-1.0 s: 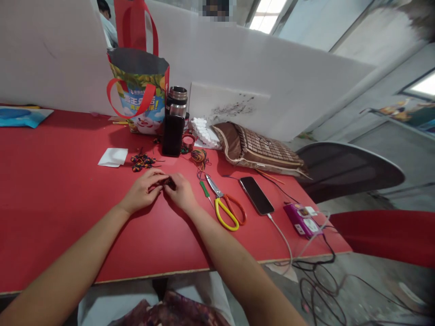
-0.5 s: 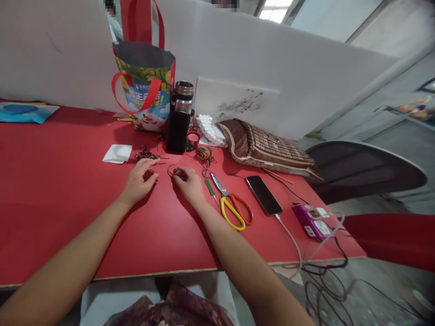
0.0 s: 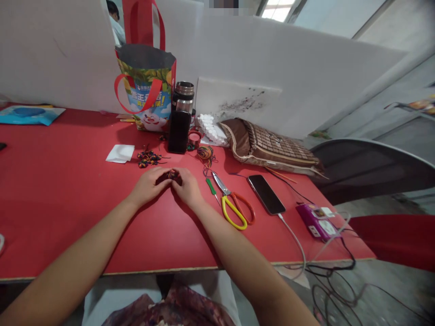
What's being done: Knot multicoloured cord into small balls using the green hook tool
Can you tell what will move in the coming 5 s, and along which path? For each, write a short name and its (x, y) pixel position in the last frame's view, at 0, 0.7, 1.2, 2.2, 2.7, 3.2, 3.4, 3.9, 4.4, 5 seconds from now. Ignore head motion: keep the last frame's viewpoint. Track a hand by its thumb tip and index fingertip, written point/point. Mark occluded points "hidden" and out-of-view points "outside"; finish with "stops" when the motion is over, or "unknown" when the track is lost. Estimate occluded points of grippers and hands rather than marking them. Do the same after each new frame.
small dark knotted cord piece: (171, 175) (157, 128) (161, 138) (163, 141) stops
roll of multicoloured cord: (205, 153) (205, 153) (205, 153) (205, 153) (204, 154) (182, 156) (183, 158) (189, 165) (194, 172) (209, 158)
left hand: (171, 179)/(173, 172) (156, 136)/(155, 129) (161, 144)/(162, 141) (169, 174)/(171, 172) (174, 169)/(179, 172) (167, 169)/(169, 164) (173, 172)/(171, 171) (158, 161)/(157, 169) (144, 153)/(146, 159) (120, 144)/(120, 150)
right hand: (173, 181)/(168, 170) (181, 178)/(175, 175) (180, 176)/(175, 176) (203, 174)/(201, 176) (159, 205)/(160, 208) (185, 178)/(180, 172) (195, 164)/(194, 151) (185, 171)/(182, 157) (196, 181)/(187, 168) (202, 163)/(205, 154)

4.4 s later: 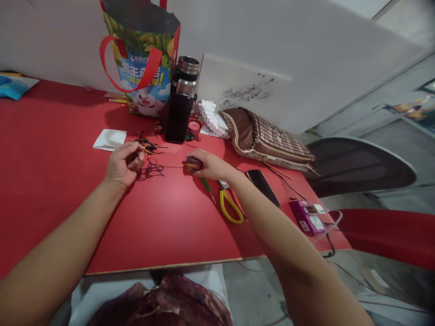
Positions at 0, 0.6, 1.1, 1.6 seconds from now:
roll of multicoloured cord: (193, 165) (211, 150) (199, 149) (182, 163)
left hand: (139, 142)/(141, 148) (109, 129)/(109, 136) (125, 133)/(130, 132) (177, 173)/(173, 175)
right hand: (195, 174)/(185, 160) (202, 155)/(206, 145) (197, 157)/(195, 142) (179, 169)/(173, 151)

